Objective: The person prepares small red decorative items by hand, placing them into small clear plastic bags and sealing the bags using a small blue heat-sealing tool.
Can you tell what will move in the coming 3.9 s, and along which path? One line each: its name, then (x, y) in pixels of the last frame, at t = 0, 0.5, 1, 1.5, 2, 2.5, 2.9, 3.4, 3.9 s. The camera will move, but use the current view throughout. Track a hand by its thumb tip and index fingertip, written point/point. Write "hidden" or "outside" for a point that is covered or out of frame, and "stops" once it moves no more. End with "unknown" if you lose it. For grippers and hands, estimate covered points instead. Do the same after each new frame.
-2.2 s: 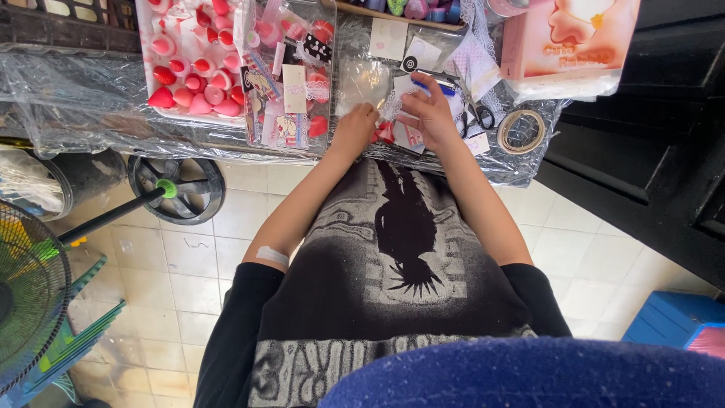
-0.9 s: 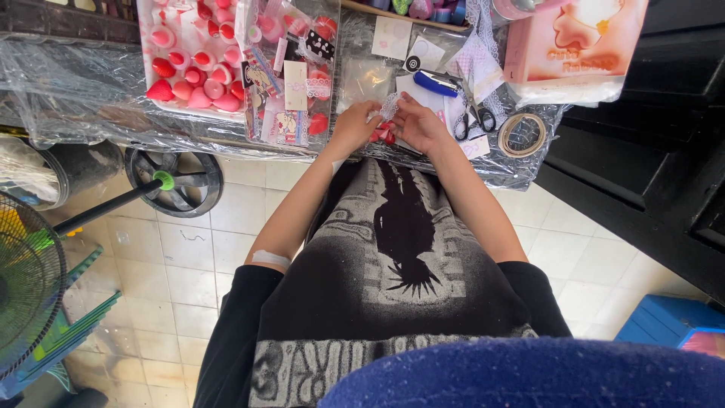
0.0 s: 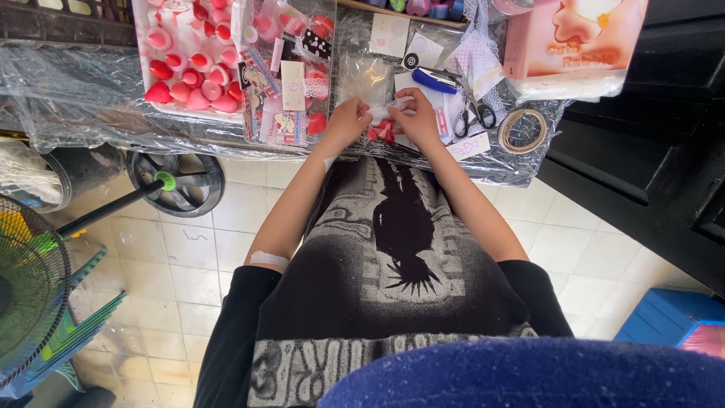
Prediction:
white lace ribbon strip: (379, 111) (382, 109) (382, 110) (381, 110) (380, 110) (383, 109) (431, 104) (425, 124) (412, 124)
left hand: (369, 114)/(363, 110) (370, 113)/(364, 108) (370, 112)/(363, 109) (367, 108)/(362, 107) (366, 113)/(360, 110) (370, 112)/(365, 107) (375, 120)/(375, 115) (376, 120)/(374, 119) (376, 122)/(373, 113)
right hand: (389, 110)/(396, 96) (391, 105)/(402, 93) (392, 110)/(400, 95) (395, 106)/(398, 110) (392, 105)/(398, 106) (397, 101)/(398, 103) (420, 105)/(426, 101) (418, 132)/(429, 113) (414, 132)/(415, 119)

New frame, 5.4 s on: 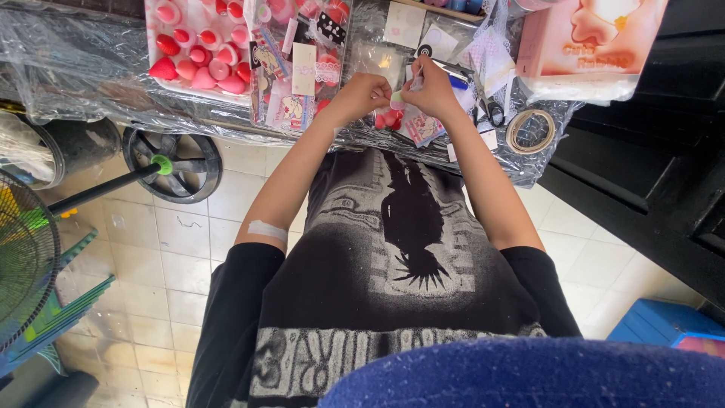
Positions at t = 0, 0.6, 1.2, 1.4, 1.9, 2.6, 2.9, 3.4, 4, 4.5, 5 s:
white lace ribbon strip: (416, 82) (411, 78) (421, 87) (421, 88) (420, 90) (425, 92) (426, 90) (426, 90) (401, 95) stops
round green and pink sticker: (397, 100) (394, 95) (396, 95) (397, 94) (386, 71) (374, 69) stops
left hand: (389, 105)/(387, 98) (386, 100)/(385, 88) (388, 98)/(384, 89) (387, 97)/(385, 87) (379, 79)/(376, 70) (389, 101)/(388, 94) (386, 97)/(389, 92) (387, 91)/(386, 89) (381, 97)/(387, 89) (370, 92)/(381, 94) (380, 97)/(382, 93)
right hand: (402, 92)/(418, 76) (394, 91)/(413, 73) (407, 102)/(423, 80) (408, 101)/(422, 81) (409, 101)/(421, 82) (409, 102)/(426, 85) (409, 101)/(427, 82) (417, 96)/(432, 78) (400, 96)/(415, 84) (394, 96)/(413, 85) (390, 98)/(410, 88)

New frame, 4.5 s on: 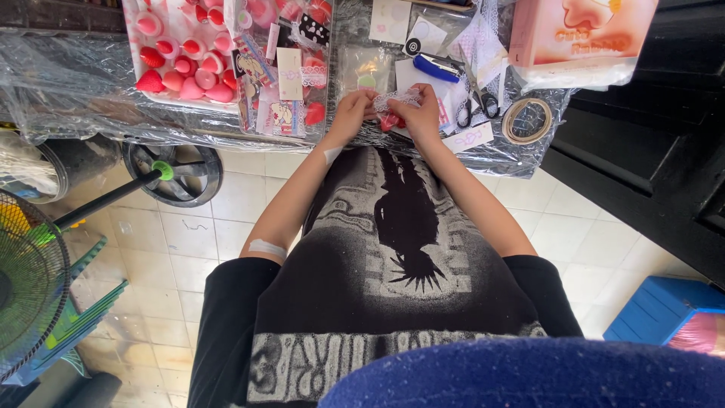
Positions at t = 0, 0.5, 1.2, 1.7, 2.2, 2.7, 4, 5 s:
white lace ribbon strip: (393, 100) (395, 100) (389, 102) (398, 99) (421, 103) hidden (394, 120) (401, 139)
small clear bag of red items: (391, 118) (389, 119) (387, 120) (387, 119) (384, 117) (385, 120) (397, 137) (394, 133)
left hand: (367, 96)/(378, 98) (377, 101)/(380, 97) (364, 93)/(373, 97) (376, 106)/(376, 97) (371, 103)/(369, 101) (370, 110)/(368, 109) (387, 138)/(385, 127) (387, 150)/(390, 112)
right hand: (391, 101)/(410, 88) (388, 103)/(407, 91) (389, 103)/(405, 90) (400, 97)/(413, 86) (406, 102)/(408, 88) (397, 109)/(398, 104) (399, 112)/(417, 92) (409, 127)/(411, 125)

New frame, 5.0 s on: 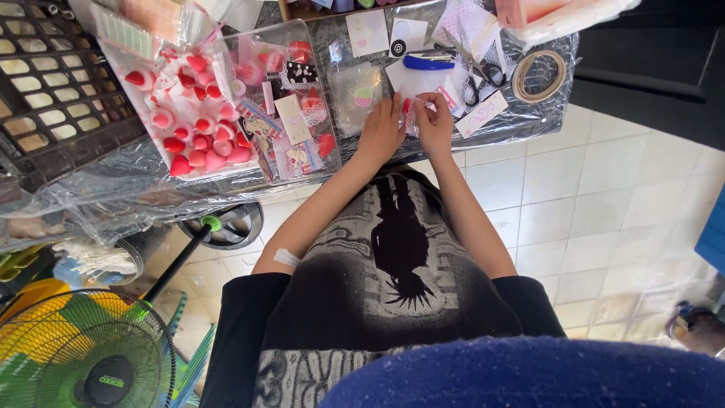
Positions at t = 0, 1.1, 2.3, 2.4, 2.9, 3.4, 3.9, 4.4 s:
white lace ribbon strip: (412, 116) (435, 112) (447, 70) (457, 63) (456, 20) (464, 24) (461, 35) (459, 34)
small clear bag of red items: (404, 111) (431, 98) (443, 91) (449, 86) (452, 37) (457, 47) (462, 64) (462, 61)
left hand: (401, 130)/(395, 92) (417, 98)/(408, 75) (432, 97)/(427, 86) (435, 95)/(431, 87) (428, 32)/(427, 17) (440, 30)/(442, 16) (449, 37)/(435, 38) (450, 38)/(437, 26)
right hand: (418, 102)/(420, 98) (437, 99)/(439, 94) (433, 80)/(445, 63) (441, 78)/(455, 60) (477, 28)/(497, 14) (501, 39)/(489, 22) (473, 41)/outside (470, 41)/outside

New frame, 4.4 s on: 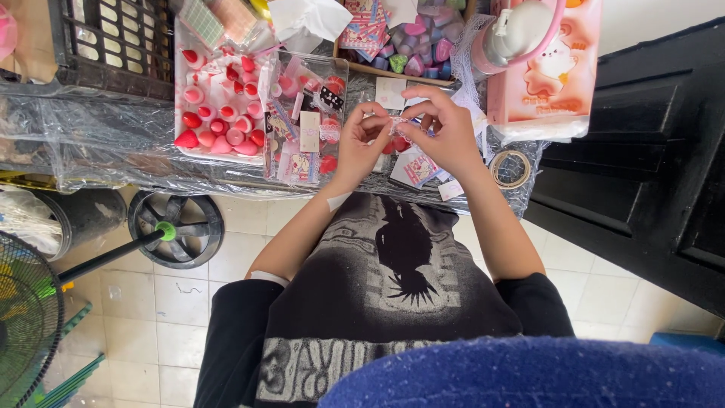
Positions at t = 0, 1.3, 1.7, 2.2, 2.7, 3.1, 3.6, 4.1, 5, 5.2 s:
small clear bag of red items: (395, 143) (389, 136) (386, 134) (386, 127) (389, 127) (380, 128) (378, 132) (380, 135) (383, 135) (389, 136)
left hand: (392, 126)/(383, 115) (388, 124)/(381, 110) (384, 118)/(379, 107) (373, 110)/(365, 98) (379, 114)/(369, 100) (365, 104)/(356, 93) (362, 105)/(351, 90) (363, 106)/(358, 101) (373, 119)/(363, 94) (380, 124)/(381, 108)
right hand: (400, 128)/(407, 95) (393, 124)/(406, 108) (390, 125)/(409, 87) (413, 119)/(434, 82) (410, 121)/(417, 108) (437, 107)/(432, 96) (411, 129)/(413, 112) (414, 131)/(414, 114) (411, 121)/(412, 113) (418, 119)/(416, 113)

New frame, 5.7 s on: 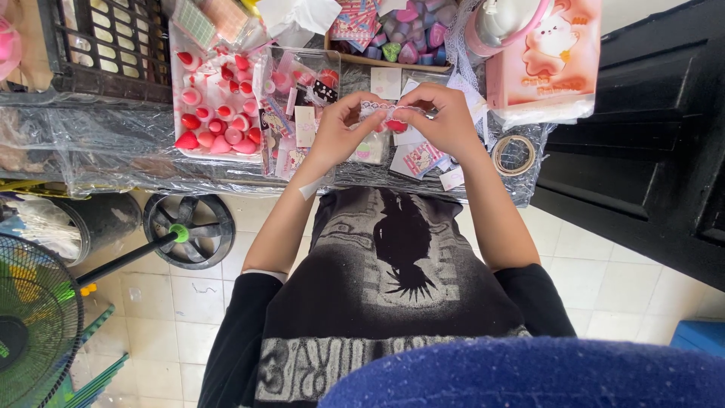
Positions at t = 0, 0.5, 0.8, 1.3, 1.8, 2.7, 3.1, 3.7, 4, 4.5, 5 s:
white lace ribbon strip: (381, 109) (388, 100) (383, 97) (382, 97) (385, 96) (335, 108) (354, 112) (365, 112) (362, 108) stops
small clear bag of red items: (392, 124) (389, 121) (385, 120) (378, 121) (383, 119) (340, 126) (358, 132) (377, 131) (373, 128) stops
round green and pink sticker: (362, 151) (362, 151) (362, 151) (362, 151) (362, 151) (365, 147) (383, 108) (379, 109) stops
left hand: (382, 117)/(382, 108) (373, 103)/(377, 104) (379, 101)/(382, 105) (364, 99)/(369, 115) (362, 98)/(367, 98) (325, 111)/(332, 118) (348, 117)/(352, 124) (373, 124)/(373, 118) (367, 115)/(371, 111) stops
right hand: (397, 115)/(401, 108) (409, 101)/(410, 93) (407, 100)/(406, 89) (422, 82)/(412, 81) (416, 96)/(415, 95) (362, 153)/(366, 136) (382, 112)/(389, 101) (379, 115)/(384, 101) (394, 108)/(394, 96) (387, 110)/(388, 104) (387, 108)/(388, 104)

